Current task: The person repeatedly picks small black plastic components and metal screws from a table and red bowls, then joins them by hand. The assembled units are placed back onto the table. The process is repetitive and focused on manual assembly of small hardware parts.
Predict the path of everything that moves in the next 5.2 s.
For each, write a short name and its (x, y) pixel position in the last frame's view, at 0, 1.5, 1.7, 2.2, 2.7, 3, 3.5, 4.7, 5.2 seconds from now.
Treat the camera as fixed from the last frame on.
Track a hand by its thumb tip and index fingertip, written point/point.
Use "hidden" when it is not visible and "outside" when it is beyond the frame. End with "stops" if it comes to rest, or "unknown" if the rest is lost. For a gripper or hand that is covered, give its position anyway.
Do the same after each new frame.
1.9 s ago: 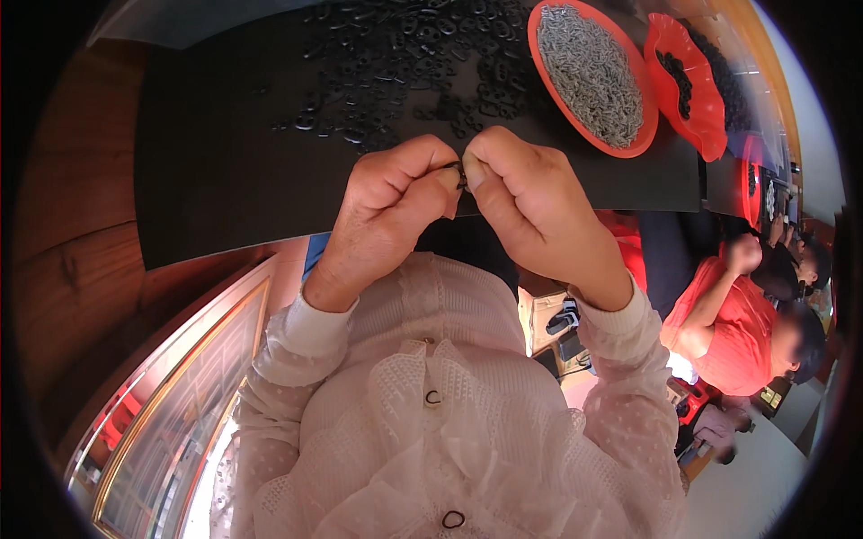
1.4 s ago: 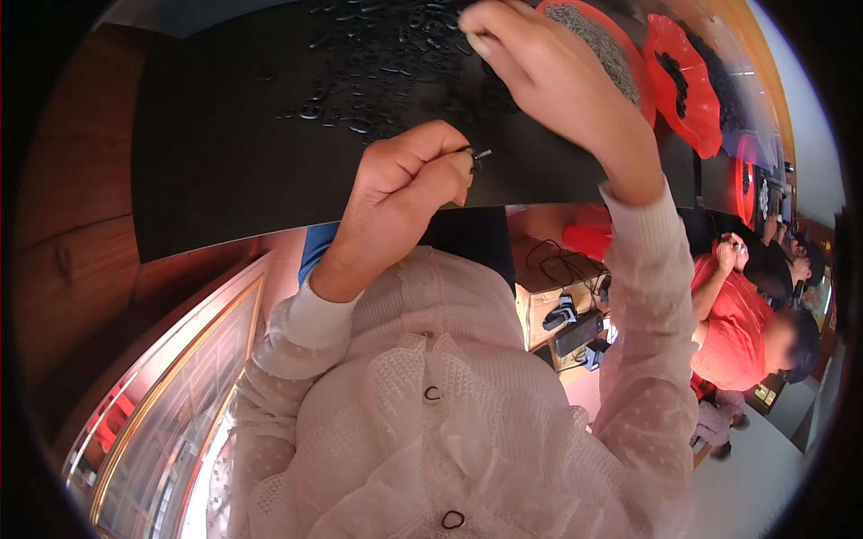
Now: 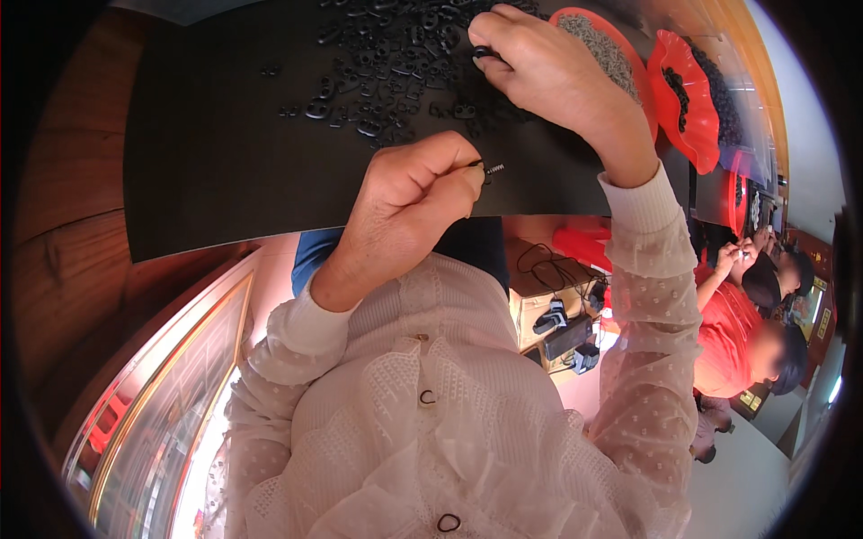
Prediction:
small metal spring: (496, 168) (488, 153) (488, 157) hidden hidden hidden hidden hidden hidden
black plastic cord-lock housing: (484, 53) (504, 147) (503, 151) (492, 155) (496, 153) (496, 133) (484, 159) (488, 161) (493, 160)
left hand: (464, 174)/(471, 192) (462, 160)/(472, 176) (463, 167)/(474, 180) (471, 160)/(482, 172) (479, 157)/(489, 173) (475, 148)/(488, 162) (465, 157)/(477, 171) (464, 148)/(469, 173) (472, 149)/(476, 173)
right hand: (494, 58)/(500, 44) (508, 128)/(517, 164) (505, 135)/(517, 169) (497, 149)/(523, 165) (498, 146)/(525, 160) (486, 153)/(526, 140) (470, 191)/(504, 158) (479, 206)/(504, 183) (497, 189)/(499, 199)

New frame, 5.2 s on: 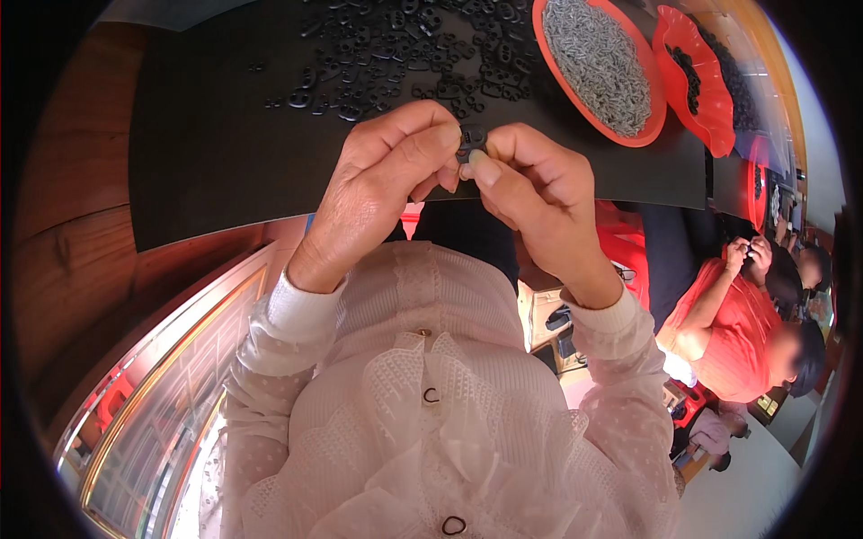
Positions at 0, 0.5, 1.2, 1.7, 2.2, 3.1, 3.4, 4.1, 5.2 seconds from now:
black plastic cord-lock plunger: (467, 156) (480, 154) (466, 174) (475, 177) (471, 178) hidden hidden hidden hidden
black plastic cord-lock housing: (472, 139) (481, 138) (466, 164) (475, 163) (471, 169) hidden hidden hidden hidden
black plastic cord-lock plunger: hidden hidden hidden hidden hidden hidden hidden (475, 31) (474, 146)
left hand: (447, 128)/(456, 153) (453, 130)/(458, 155) (446, 159)/(442, 179) (449, 151)/(445, 180) (446, 155)/(441, 184) (458, 161)/(444, 194) (473, 162)/(439, 186) (475, 166)/(445, 197) (462, 159)/(450, 171)
right hand: (477, 168)/(482, 179) (463, 182)/(493, 125) (432, 195)/(492, 168) (444, 203)/(493, 157) (453, 193)/(481, 170) (664, 54)/(651, 38) (510, 7)/outside (486, 37)/(481, 26) (490, 157)/(498, 151)

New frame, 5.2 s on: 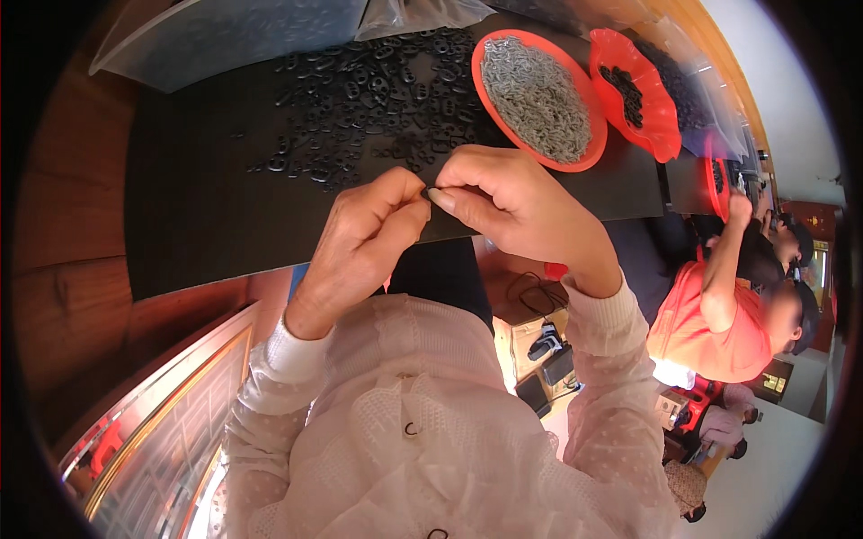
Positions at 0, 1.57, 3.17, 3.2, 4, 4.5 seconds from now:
left hand: (419, 206)/(410, 218) (412, 216)/(412, 223) (403, 205)/(413, 217) (401, 205)/(412, 217) (403, 204)/(412, 214) (399, 195)/(414, 204)
right hand: (443, 201)/(449, 194) (523, 90)/(533, 88) (529, 92)/(535, 89) (531, 91)/(536, 90) (540, 90)/(540, 99) (460, 138)/(473, 146)

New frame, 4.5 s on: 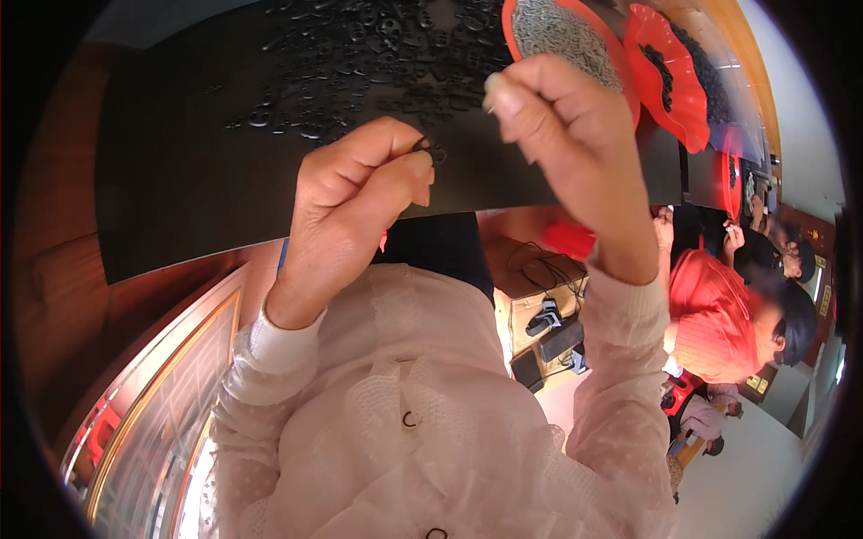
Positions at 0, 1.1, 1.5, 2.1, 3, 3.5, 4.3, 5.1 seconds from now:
black plastic cord-lock plunger: (430, 152) (423, 137) (428, 147) (437, 170) (446, 169) (451, 171) (443, 160) (455, 186)
small metal spring: hidden hidden (434, 140) (445, 149) (460, 163) (466, 166) (454, 155) (469, 182)
black plastic cord-lock housing: hidden hidden hidden hidden hidden (417, 22) (435, 129) (425, 123)
left hand: (412, 157)/(430, 169) (414, 150)/(432, 161) (412, 154)/(433, 168) (426, 178)/(428, 198) (431, 173)/(431, 195) (434, 172)/(440, 193) (429, 165)/(453, 177) (436, 188)/(458, 198)
right hand: (494, 95)/(505, 106) (430, 126)/(443, 134) (445, 138)/(449, 139) (456, 165)/(461, 169) (435, 10)/(458, 11) (430, 11)/(427, 8) (444, 125)/(431, 121) (432, 110)/(428, 121)

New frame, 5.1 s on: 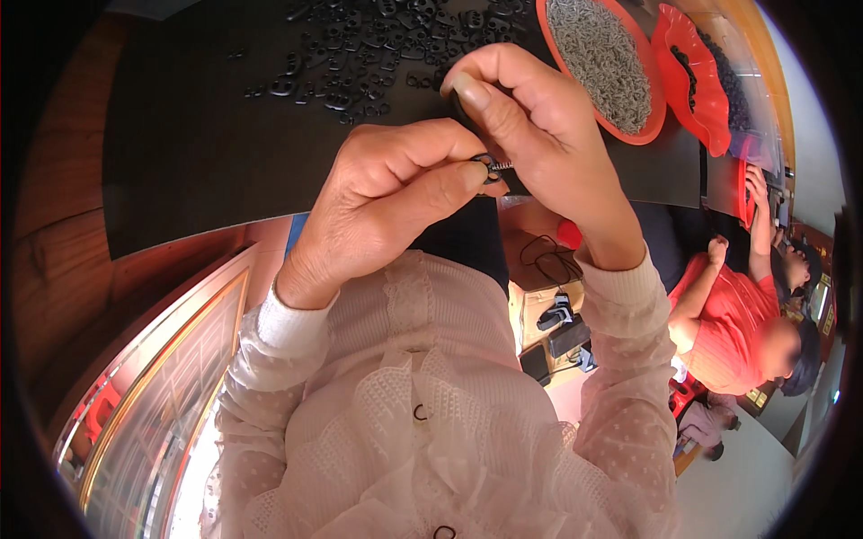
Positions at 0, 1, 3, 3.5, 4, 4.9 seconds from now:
black plastic cord-lock plunger: (487, 168) (464, 139) (473, 147) (477, 141) (478, 142) (483, 146)
small metal spring: (502, 166) (476, 128) (484, 138) (485, 132) hidden hidden
black plastic cord-lock housing: (457, 102) (492, 120) (497, 127) (495, 124) (484, 127) (486, 127)
left hand: (467, 169)/(488, 181) (434, 134)/(460, 150) (454, 144)/(461, 166) (463, 142)/(464, 163) (461, 139)/(468, 164) (460, 141)/(479, 147)
right hand: (465, 89)/(461, 101) (499, 107)/(488, 120) (502, 105)/(501, 129) (498, 103)/(501, 128) (487, 109)/(504, 134) (495, 106)/(505, 128)

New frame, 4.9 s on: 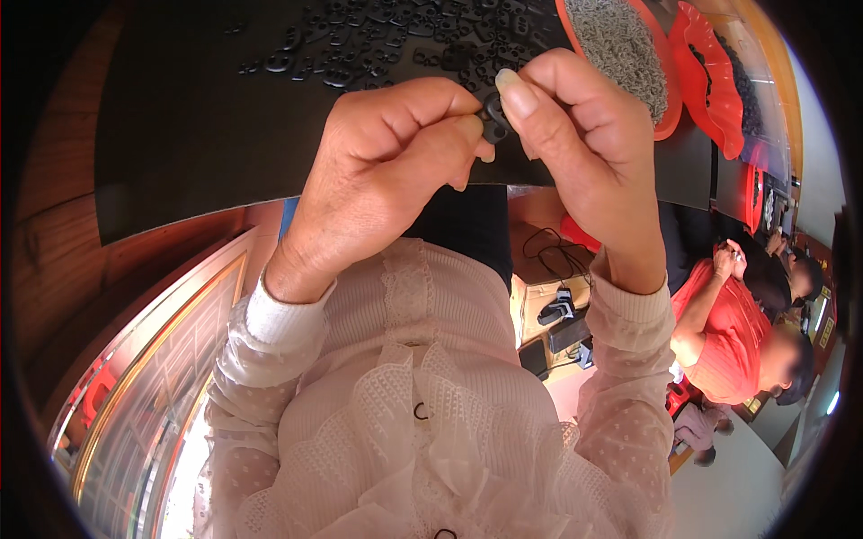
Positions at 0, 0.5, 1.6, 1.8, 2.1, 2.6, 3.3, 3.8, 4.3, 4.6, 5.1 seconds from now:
black plastic cord-lock plunger: (492, 131) (490, 123) (485, 157) (484, 160) (486, 157) (482, 151) (485, 151) (477, 154) (490, 145) (515, 146) (489, 173)
black plastic cord-lock housing: (496, 110) (498, 105) (489, 139) (490, 144) (490, 142) (488, 130) (495, 129) (489, 131) (497, 124) (519, 126) (490, 156)
right hand: (507, 88)/(516, 113) (514, 85)/(524, 109) (466, 174)/(492, 122) (462, 177)/(495, 120) (458, 181)/(495, 118) (478, 172)/(503, 173) (506, 165)/(499, 168) (497, 174)/(491, 171) (510, 159)/(500, 159) (518, 173)/(531, 150) (457, 194)/(505, 146)

